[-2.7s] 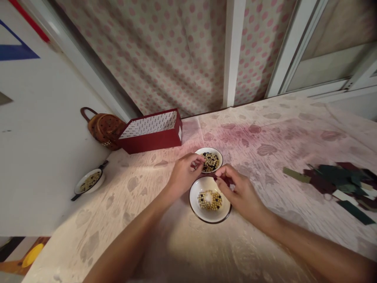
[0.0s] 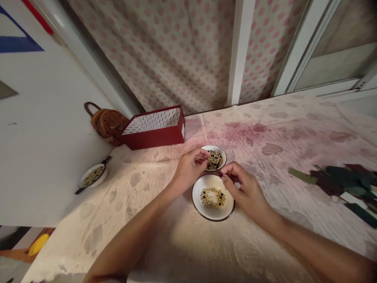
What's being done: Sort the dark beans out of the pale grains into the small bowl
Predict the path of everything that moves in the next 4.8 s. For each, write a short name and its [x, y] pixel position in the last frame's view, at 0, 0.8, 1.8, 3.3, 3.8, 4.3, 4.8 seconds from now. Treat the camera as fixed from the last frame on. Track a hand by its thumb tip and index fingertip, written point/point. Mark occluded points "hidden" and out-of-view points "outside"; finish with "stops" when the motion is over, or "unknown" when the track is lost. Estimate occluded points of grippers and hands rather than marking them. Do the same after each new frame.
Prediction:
left hand: [205, 161]/[209, 157] [212, 191]/[212, 193] [214, 180]/[207, 170] [208, 191]/[208, 197] [209, 186]/[211, 187] [212, 179]/[210, 178] [212, 178]/[210, 178]

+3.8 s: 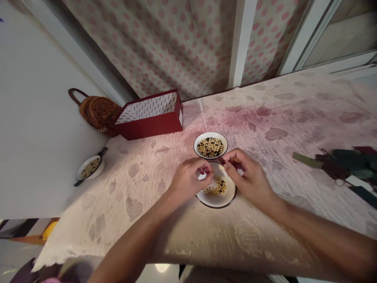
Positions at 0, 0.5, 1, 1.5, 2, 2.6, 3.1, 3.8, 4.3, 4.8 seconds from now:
thin dark red stick: [222, 161] [217, 166] [217, 166] [218, 164] [218, 165] [218, 165] [219, 166] [219, 167] [215, 168] [208, 167]
left hand: [209, 174]/[212, 175] [213, 167]/[210, 166] [213, 167]/[210, 166] [204, 158]/[208, 155] [213, 181]/[209, 181] [211, 179]/[209, 183] [212, 171]/[211, 164] [205, 150]/[202, 148] [203, 162]/[208, 161] [202, 165]/[208, 165]
right hand: [225, 164]/[225, 164] [221, 169]/[220, 170] [222, 169]/[220, 171] [222, 168]/[221, 169] [223, 167]/[221, 169] [223, 168]/[221, 169] [222, 168]/[221, 169] [223, 168]/[221, 169] [221, 171]/[219, 174] [212, 169]/[211, 172]

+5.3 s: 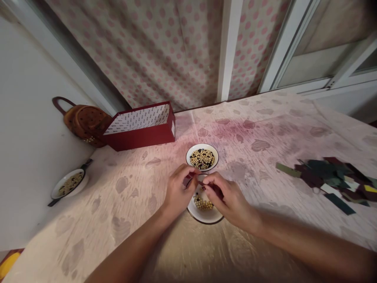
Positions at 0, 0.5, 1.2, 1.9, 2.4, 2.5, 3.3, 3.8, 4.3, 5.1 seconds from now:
thin dark red stick: [203, 186] [203, 186] [203, 185] [205, 186] [206, 187] [206, 187] [207, 186] [211, 179] [218, 168] [217, 168]
left hand: [195, 176]/[200, 176] [194, 177]/[200, 176] [193, 177]/[200, 175] [194, 176]/[200, 172] [194, 176]/[200, 172] [194, 176]/[200, 172] [195, 176]/[200, 174] [195, 175]/[200, 173] [199, 178]/[203, 179] [211, 197]/[208, 202]
right hand: [207, 188]/[204, 189] [207, 186]/[206, 189] [207, 186]/[207, 190] [209, 186]/[210, 192] [209, 187]/[210, 192] [209, 187]/[210, 192] [210, 187]/[211, 192] [215, 180]/[215, 186] [218, 168]/[222, 175] [218, 167]/[224, 175]

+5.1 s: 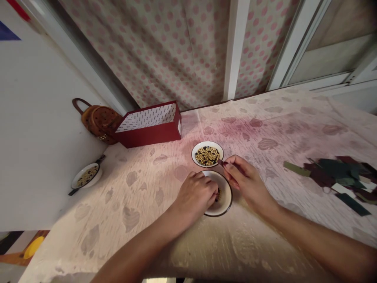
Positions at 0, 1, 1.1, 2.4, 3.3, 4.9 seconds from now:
thin dark red stick: [222, 164] [216, 174] [216, 174] [220, 169] [218, 171] hidden
left hand: [215, 192]/[213, 197] [215, 178]/[208, 170] [214, 177]/[208, 170] [213, 188]/[214, 191] [214, 171]/[210, 169] [250, 219]/[250, 211]
right hand: [222, 162]/[228, 171] [219, 175]/[220, 180] [219, 176]/[221, 180] [223, 170]/[223, 171] [222, 172]/[223, 176] [209, 200]/[208, 197]

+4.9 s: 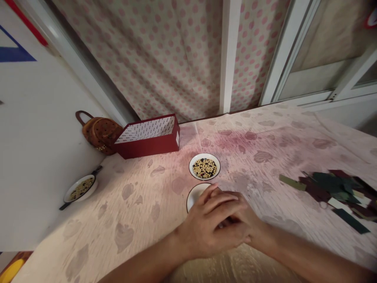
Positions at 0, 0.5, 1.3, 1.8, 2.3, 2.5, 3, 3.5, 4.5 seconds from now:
left hand: [247, 237]/[247, 229] [241, 225]/[245, 199] [243, 226]/[247, 201] [241, 227]/[245, 205] [241, 226]/[245, 204] [241, 226]/[243, 202] [240, 224]/[247, 207] [242, 224]/[245, 198] [198, 178]/[199, 172]
right hand: [206, 216]/[205, 212] [211, 215]/[212, 219] [212, 214]/[211, 217] [212, 214]/[216, 219] [211, 214]/[216, 218] [212, 213]/[216, 218] [214, 210]/[216, 216] [215, 211]/[218, 217] [220, 173]/[223, 179]

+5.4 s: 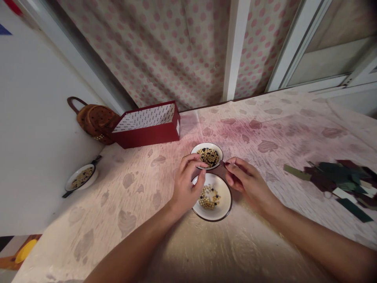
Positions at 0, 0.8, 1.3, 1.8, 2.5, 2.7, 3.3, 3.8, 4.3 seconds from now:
thin dark red stick: [225, 164] [224, 164] [224, 167] [216, 166] [219, 161] stops
left hand: [203, 171]/[207, 167] [203, 171]/[208, 168] [203, 171]/[209, 169] [205, 172]/[210, 171] [218, 200]/[212, 195] [216, 199]/[211, 198] [214, 196]/[210, 200] [214, 194]/[209, 197] [211, 188]/[217, 189]

